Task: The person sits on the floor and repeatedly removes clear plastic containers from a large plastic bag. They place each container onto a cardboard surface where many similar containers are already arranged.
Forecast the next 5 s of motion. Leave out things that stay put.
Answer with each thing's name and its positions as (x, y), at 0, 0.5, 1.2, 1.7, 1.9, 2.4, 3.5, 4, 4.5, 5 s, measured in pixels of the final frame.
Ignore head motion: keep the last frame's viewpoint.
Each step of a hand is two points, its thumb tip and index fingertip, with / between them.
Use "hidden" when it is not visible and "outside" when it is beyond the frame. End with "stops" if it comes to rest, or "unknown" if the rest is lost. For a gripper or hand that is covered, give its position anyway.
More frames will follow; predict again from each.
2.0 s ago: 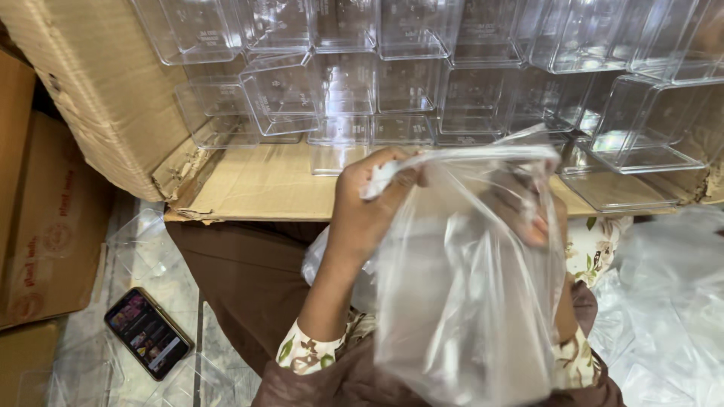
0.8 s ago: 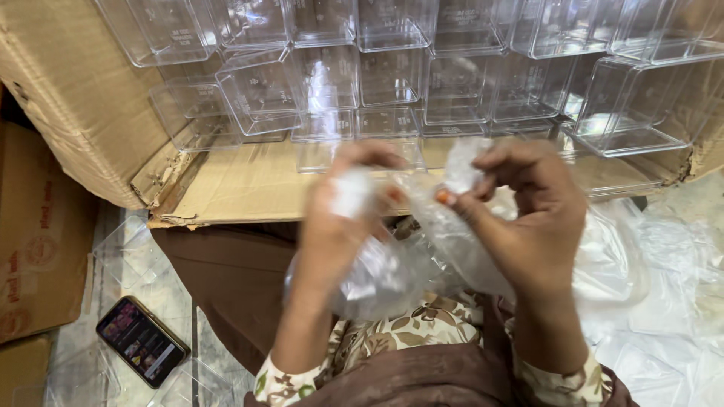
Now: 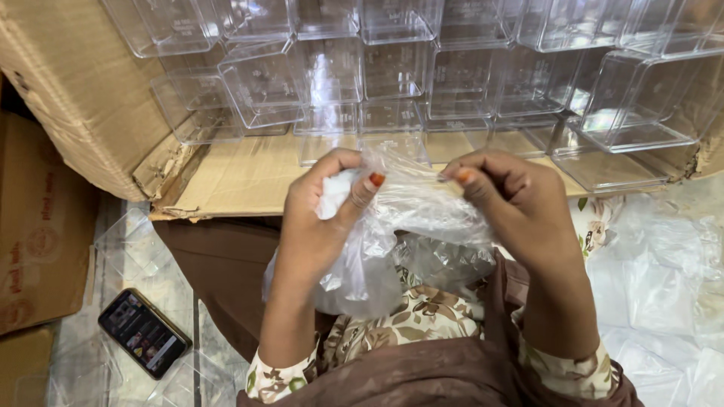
bunch of plastic bags: (339, 260) (330, 256) (383, 283) (306, 214) (316, 207) (317, 223) (377, 252) (430, 238) (392, 223) (399, 227)
clear plastic bag: (419, 203) (414, 204) (432, 220) (301, 64) (249, 85) (230, 176) (614, 277) (649, 258) stops
clear plastic bag: hidden hidden hidden hidden hidden hidden hidden hidden (420, 188) (416, 244)
left hand: (382, 179)/(374, 176) (368, 184)/(363, 176) (344, 200)/(357, 202) (256, 105)/(254, 107) (255, 106)/(254, 106) (236, 134)/(242, 136) (382, 150)/(371, 124) (443, 164)/(433, 107) (361, 164)/(376, 140) (420, 186)/(413, 164)
right hand: (459, 177)/(447, 171) (454, 208)/(447, 182) (421, 173)/(411, 169) (301, 38)/(298, 27) (293, 57)/(291, 42) (290, 85)/(290, 100) (636, 230)/(616, 207) (461, 228)/(494, 139) (434, 170)/(446, 123) (419, 174)/(405, 135)

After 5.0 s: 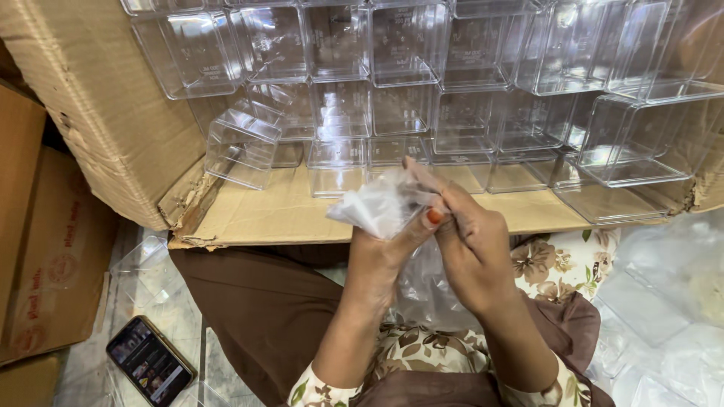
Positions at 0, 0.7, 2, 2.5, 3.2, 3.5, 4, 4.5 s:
bunch of plastic bags: (413, 254) (388, 255) (289, 272) (270, 231) (272, 229) (274, 239) (264, 250) (317, 227)
clear plastic bag: (430, 271) (428, 260) (274, 199) (284, 107) (266, 105) (218, 116) (388, 211) (397, 313)
clear plastic container: (242, 147) (242, 147) (242, 147) (249, 143) (256, 139) (231, 155) (325, 202) hidden
left hand: (433, 215)/(426, 194) (382, 199)/(368, 177) (187, 228)/(198, 220) (221, 145)/(195, 127) (206, 132)/(216, 145) (173, 142)/(195, 129) (283, 222)/(267, 195) (345, 165)/(319, 144)
right hand: (433, 204)/(419, 168) (463, 194)/(447, 201) (342, 147)/(328, 143) (268, 126)/(269, 118) (262, 121)/(256, 107) (253, 138)/(246, 126) (335, 158)/(324, 154) (404, 229)/(383, 236)

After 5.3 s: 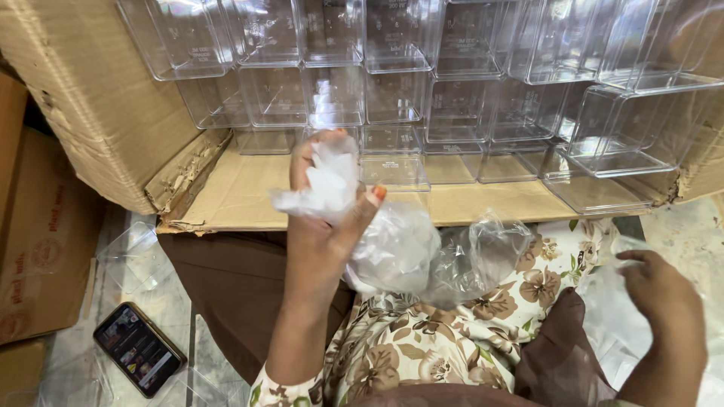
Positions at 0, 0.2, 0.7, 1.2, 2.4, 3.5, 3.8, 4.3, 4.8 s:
bunch of plastic bags: (379, 232) (405, 244) (389, 242) (368, 240) (311, 281) (305, 311) (317, 287) (336, 318) (306, 281)
clear plastic bag: hidden hidden hidden (412, 301) (378, 288) (371, 290) (342, 217) (325, 264) (328, 307)
clear plastic container: hidden (329, 155) (329, 155) (329, 155) (329, 155) (329, 155) (329, 155) (269, 192) (281, 219)
left hand: (377, 193)/(341, 143) (413, 217)/(390, 151) (428, 234)/(411, 178) (385, 226)/(374, 190) (324, 229)/(321, 219) (294, 257)/(292, 247) (299, 215)/(285, 206) (307, 262)/(312, 251) (281, 264)/(279, 240)
right hand: (633, 265)/(628, 252) (608, 217)/(621, 202) (407, 211)/(421, 164) (428, 211)/(444, 155) (400, 216)/(388, 196) (389, 241)/(390, 234) (356, 145)/(345, 128) (286, 182)/(301, 180) (321, 233)/(319, 233)

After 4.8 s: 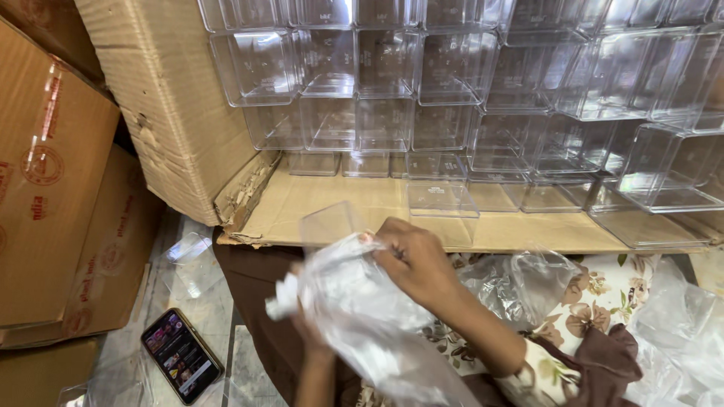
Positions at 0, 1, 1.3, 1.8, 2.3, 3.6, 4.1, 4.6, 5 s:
bunch of plastic bags: (351, 300) (352, 264) (428, 280) (515, 267) (477, 251) (426, 323) (452, 347) (464, 337) (457, 322)
clear plastic bag: (379, 328) (457, 322) (679, 363) outside outside hidden hidden hidden hidden
clear plastic bag: hidden hidden hidden hidden hidden (494, 314) (503, 278) (505, 263) (483, 177)
clear plastic container: (441, 192) (441, 192) (441, 192) (441, 192) (441, 192) (441, 192) (379, 194) (333, 180) (333, 180)
clear plastic container: hidden hidden hidden hidden hidden (452, 165) (452, 165) (439, 172) (428, 178)
left hand: (329, 281)/(326, 257) (419, 226)/(419, 219) (447, 224)/(435, 200) (515, 222)/(510, 176) (478, 226)/(463, 220) (415, 272)/(428, 275) (414, 289)/(418, 278) (426, 274)/(429, 267) (422, 262)/(425, 263)
right hand: (376, 253)/(373, 253) (531, 276)/(507, 248) (694, 343)/(666, 304) (632, 269)/(663, 217) (501, 203)/(491, 159) (563, 270)/(537, 265) (464, 233)/(445, 216) (453, 228)/(446, 207) (436, 176)/(434, 164)

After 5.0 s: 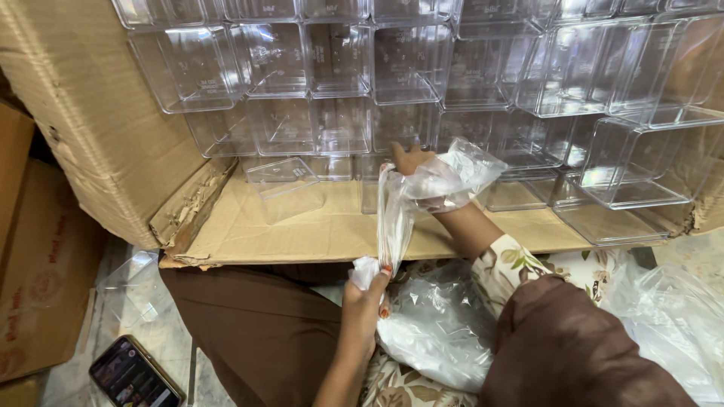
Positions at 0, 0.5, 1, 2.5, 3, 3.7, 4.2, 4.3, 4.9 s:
bunch of plastic bags: (424, 333) (431, 353) (410, 328) (392, 291) (446, 291) (462, 287) (471, 307) (456, 296) (452, 355)
clear plastic bag: (441, 181) (459, 251) (467, 294) (485, 333) (670, 363) (711, 377) stops
clear plastic container: (385, 183) (361, 235) (412, 249) (479, 357) (543, 368) (704, 397) stops
left hand: (385, 271)/(390, 271) (381, 304)/(381, 298) (365, 237)/(363, 209) (392, 229)/(380, 213) (434, 239)/(432, 179) (482, 265)/(478, 227) (471, 271)/(454, 260) (447, 272)/(427, 254) (411, 271)/(429, 270)
right hand: (398, 178)/(396, 165) (408, 242)/(402, 221) (414, 241)/(411, 225) (553, 321)/(537, 335) (629, 309)/(627, 291) (499, 244)/(512, 187) (498, 276)/(494, 223) (496, 249)/(490, 244) (535, 240)/(530, 235)

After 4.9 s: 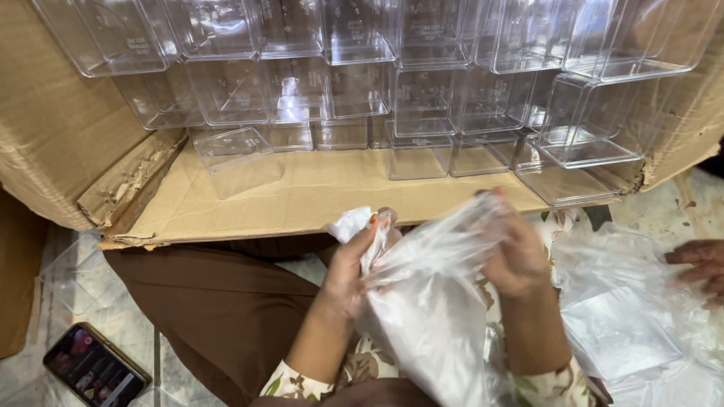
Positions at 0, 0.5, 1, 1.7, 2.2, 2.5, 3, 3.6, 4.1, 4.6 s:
bunch of plastic bags: (407, 317) (391, 276) (412, 217) (412, 227) (414, 298) (407, 299) (413, 306) (416, 271) (429, 274) (415, 271)
clear plastic bag: (441, 254) (404, 184) (385, 136) (391, 126) (486, 114) (447, 159) (435, 193) (597, 303) (647, 311) (647, 311)
clear plastic container: (424, 102) (424, 102) (428, 115) (415, 143) (467, 188) (444, 198) (439, 227) (603, 343) (650, 335) (650, 335)
left hand: (367, 237)/(385, 235) (394, 137)/(390, 129) (392, 103)/(388, 87) (388, 112)/(378, 88) (387, 190)/(390, 164) (392, 200)/(387, 178) (389, 229)/(381, 203) (406, 194)/(390, 162) (423, 212)/(431, 173) (402, 200)/(419, 175)
right hand: (491, 200)/(486, 196) (477, 116)/(484, 95) (470, 91)/(474, 80) (454, 116)/(444, 131) (503, 182)/(504, 173) (478, 191)/(474, 182) (469, 222)/(470, 206) (640, 271)/(618, 264) (476, 236)/(512, 180) (422, 230)/(449, 163)

